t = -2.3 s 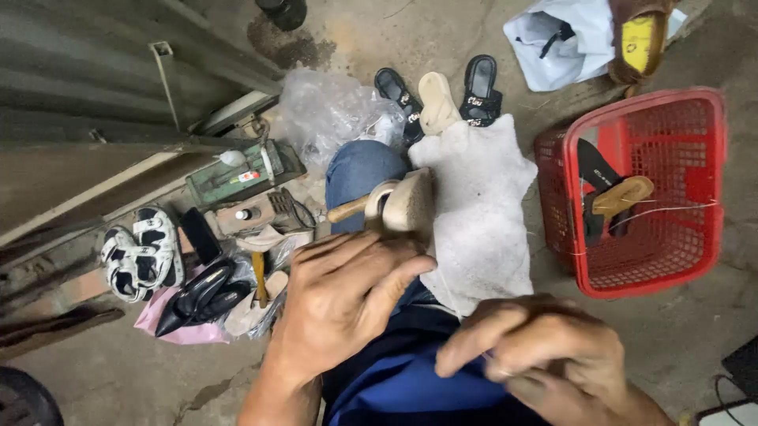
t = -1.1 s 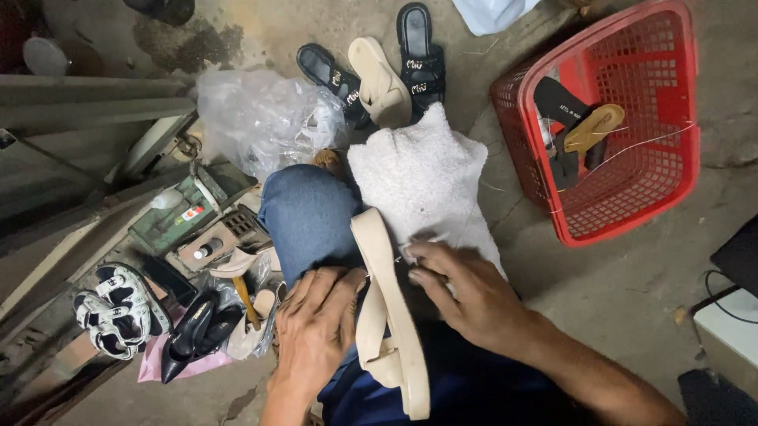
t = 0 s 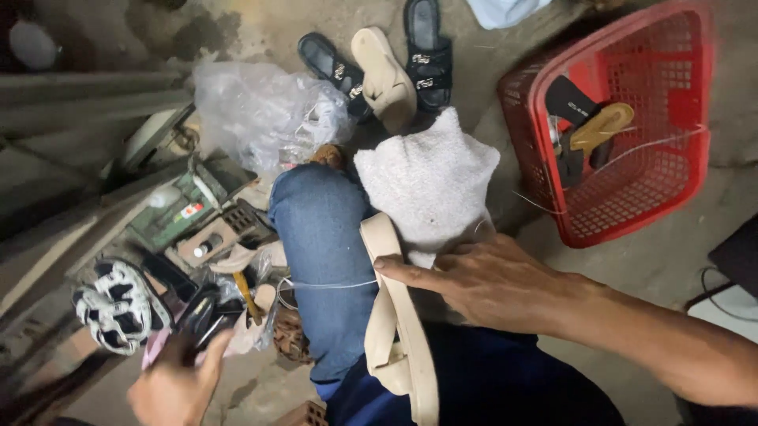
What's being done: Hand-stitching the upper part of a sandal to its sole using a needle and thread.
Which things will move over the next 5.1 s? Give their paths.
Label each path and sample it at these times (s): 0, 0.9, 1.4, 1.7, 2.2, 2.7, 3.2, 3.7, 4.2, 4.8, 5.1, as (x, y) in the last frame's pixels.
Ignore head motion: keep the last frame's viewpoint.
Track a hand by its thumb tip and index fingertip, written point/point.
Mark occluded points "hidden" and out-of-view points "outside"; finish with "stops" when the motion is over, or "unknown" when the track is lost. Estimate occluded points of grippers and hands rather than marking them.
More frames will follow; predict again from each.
beige cross-strap sandal: (398, 317) (391, 341) (368, 336) (362, 336) (361, 316) (453, 283) (464, 262) (467, 258) (446, 300) (370, 314) (370, 318)
wooden-handled stitching awl: hidden outside hidden hidden hidden (319, 333) (399, 296) (403, 283) (371, 288) hidden hidden
white stitching thread: (332, 285) (317, 345) (307, 353) (316, 364) (306, 300) (297, 247) (297, 247) (297, 247) (297, 247) (313, 240) (312, 244)
left hand: (225, 332)/(195, 351) outside outside outside outside (316, 382)/(306, 349) (383, 332)/(391, 303) (387, 321)/(394, 291) (353, 330)/(366, 292) (311, 312)/(330, 284) (330, 317)/(336, 286)
right hand: (452, 289)/(386, 260) (413, 411)/(410, 346) (532, 333)/(514, 286) (502, 367)/(480, 391) (365, 357)/(400, 280) (536, 321)/(518, 250) (560, 280)/(533, 232) (558, 273)/(532, 221) (475, 358)/(452, 259) (398, 344)/(423, 312) (388, 344)/(407, 325)

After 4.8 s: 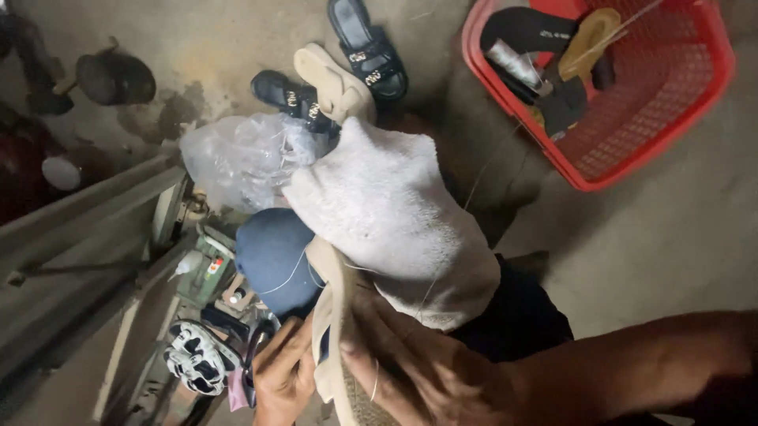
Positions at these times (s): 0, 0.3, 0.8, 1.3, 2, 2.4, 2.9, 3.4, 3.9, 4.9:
beige cross-strap sandal: (338, 337) (341, 339) (329, 355) (341, 353) (346, 348) (345, 359) (332, 342) (338, 343) (350, 320) (393, 276)
white stitching thread: (288, 278) (290, 282) (281, 281) (271, 298) (270, 322) (260, 340) (339, 270) (337, 283) (297, 307) (261, 290)
left hand: (313, 341)/(317, 312) (329, 342)/(323, 312) (322, 335)/(297, 296) (327, 346)/(318, 316) (333, 348)/(321, 317) (323, 342)/(322, 333) (307, 333)/(305, 320) (316, 325)/(300, 322) (294, 336)/(276, 369) (311, 345)/(315, 338)
right hand: (357, 363)/(353, 332) (359, 362)/(353, 345) (340, 413)/(319, 355) (358, 288)/(341, 276) (401, 233)/(394, 212) (370, 382)/(361, 381) (358, 287)/(340, 273) (356, 300)/(334, 291) (379, 296)/(364, 291) (445, 295)/(467, 302)

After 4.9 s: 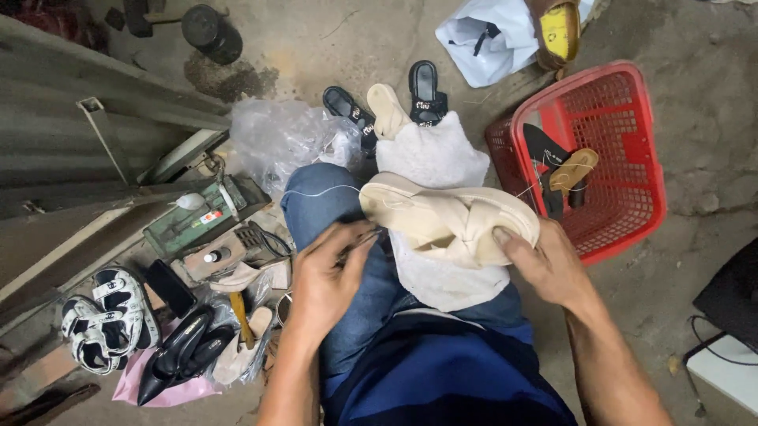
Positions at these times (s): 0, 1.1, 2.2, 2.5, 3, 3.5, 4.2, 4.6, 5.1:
beige cross-strap sandal: (448, 221) (433, 214) (387, 246) (392, 241) (443, 213) (442, 210) (404, 232) (381, 256) (356, 259)
wooden-handled stitching awl: (361, 240) (363, 262) hidden hidden (388, 235) (405, 203) (339, 268) hidden hidden
white stitching thread: (324, 192) (373, 239) (325, 296) (331, 237) (306, 209) (306, 209) (332, 189) (332, 194) (333, 186)
left hand: (370, 237)/(376, 232) (372, 273)/(373, 271) outside (172, 326)/(172, 322) (376, 271)/(380, 243) (392, 236)/(399, 207) (348, 261)/(368, 228) (346, 257)/(359, 237) (345, 267)/(344, 236)
right hand: (493, 241)/(502, 257) (466, 233)/(472, 225) (555, 160)/(551, 181) (482, 233)/(504, 178) (508, 219)/(489, 195) (510, 213)/(488, 192) (415, 277)/(447, 210) (382, 301)/(423, 222) (401, 262)/(408, 216)

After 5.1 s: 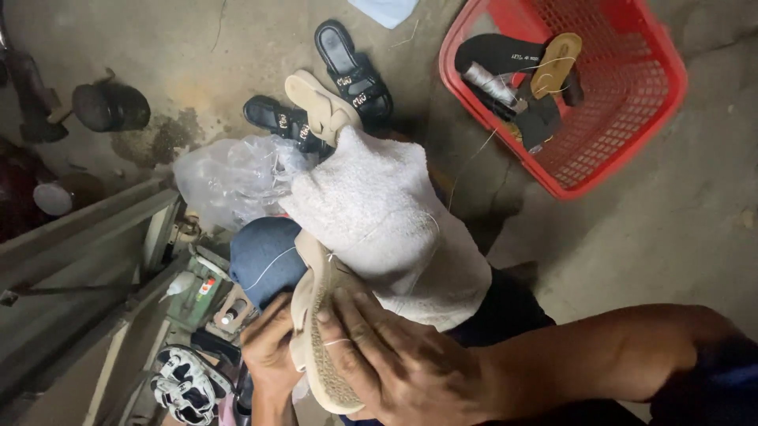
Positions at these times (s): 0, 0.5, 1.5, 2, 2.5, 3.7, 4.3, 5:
beige cross-strap sandal: (326, 325) (332, 322) (332, 336) (373, 302) (400, 257) (378, 276) (379, 288) (402, 238)
wooden-handled stitching awl: hidden hidden (257, 358) (304, 348) (298, 365) (320, 327) outside (342, 325)
white stitching thread: (272, 263) (268, 267) (273, 276) (288, 262) (274, 285) (270, 300) (317, 349) (260, 311)
left hand: (325, 327)/(309, 301) (313, 335)/(303, 299) (280, 339)/(267, 348) (337, 340)/(313, 337) (321, 344)/(315, 337) (335, 319)/(341, 318) outside (345, 365)/(336, 337)
right hand: (344, 355)/(326, 313) (361, 269)/(349, 259) (351, 295)/(325, 272) (445, 383)/(429, 388) (451, 262)/(415, 217) (412, 304)/(396, 253) (525, 114)/(534, 148) (463, 237)/(437, 204)

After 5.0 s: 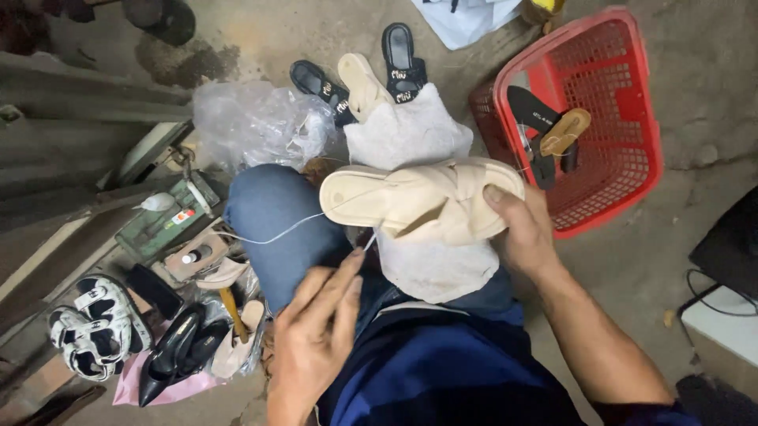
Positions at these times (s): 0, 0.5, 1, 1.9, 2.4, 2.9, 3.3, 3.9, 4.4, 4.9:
beige cross-strap sandal: (422, 201) (418, 198) (418, 196) (358, 244) (332, 265) (337, 269) (342, 268) (341, 270) (353, 278) (369, 278)
wooden-handled stitching awl: (365, 246) (390, 206) (386, 203) hidden hidden hidden hidden hidden hidden (233, 299)
white stitching thread: (275, 237) (275, 237) (275, 237) (302, 168) (307, 178) (307, 178) (307, 178) (312, 174) (322, 174) (307, 178)
left hand: (355, 286)/(357, 255) (377, 246)/(383, 207) (370, 242)/(378, 203) (323, 267)/(333, 244) (296, 281)/(295, 246) (304, 276)/(311, 243) (322, 275)/(321, 244) (329, 274)/(331, 251) (322, 278)/(314, 264) (259, 290)/(235, 305)
right hand: (492, 201)/(469, 174) (495, 194)/(471, 179) (486, 196)/(464, 168) (371, 297)/(399, 228) (386, 289)/(386, 278) (348, 311)/(388, 249) (357, 340)/(385, 253) (424, 275)/(404, 278) (410, 244)/(399, 197) (420, 266)/(409, 263)

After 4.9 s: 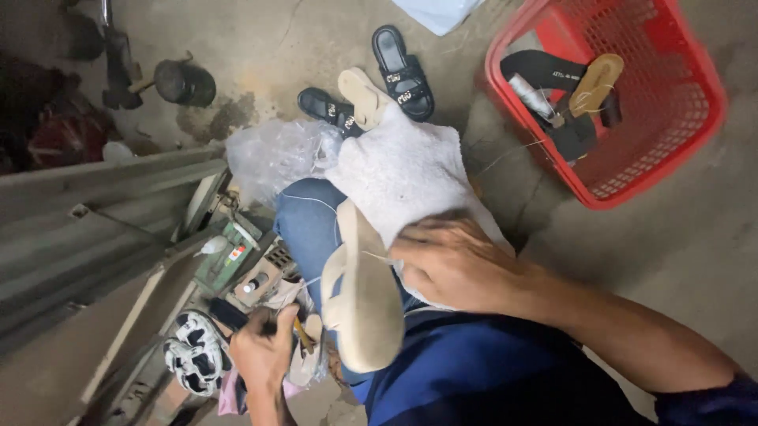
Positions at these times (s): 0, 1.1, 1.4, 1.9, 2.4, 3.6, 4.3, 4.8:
beige cross-strap sandal: (360, 290) (411, 214) (406, 218) (406, 217) (381, 226) (417, 205) (409, 203) (362, 254)
wooden-handled stitching awl: (272, 322) (324, 257) (333, 262) (357, 247) (307, 359) (380, 236) (381, 218) hidden
white stitching thread: (310, 201) (294, 208) (297, 207) (299, 205) (353, 278) (298, 242) stops
left hand: (292, 310)/(276, 327) (344, 242)/(325, 213) (361, 246)/(369, 257) (348, 224)/(348, 229) (333, 352)/(331, 359) (376, 281)/(376, 246) (377, 260)/(373, 223) (339, 298)/(345, 276)
right hand: (409, 269)/(397, 268) (461, 199)/(452, 190) (450, 203)/(465, 211) (454, 200)/(492, 232) (401, 258)/(411, 217) (499, 195)/(469, 162) (488, 200)/(461, 163) (379, 302)/(381, 247)

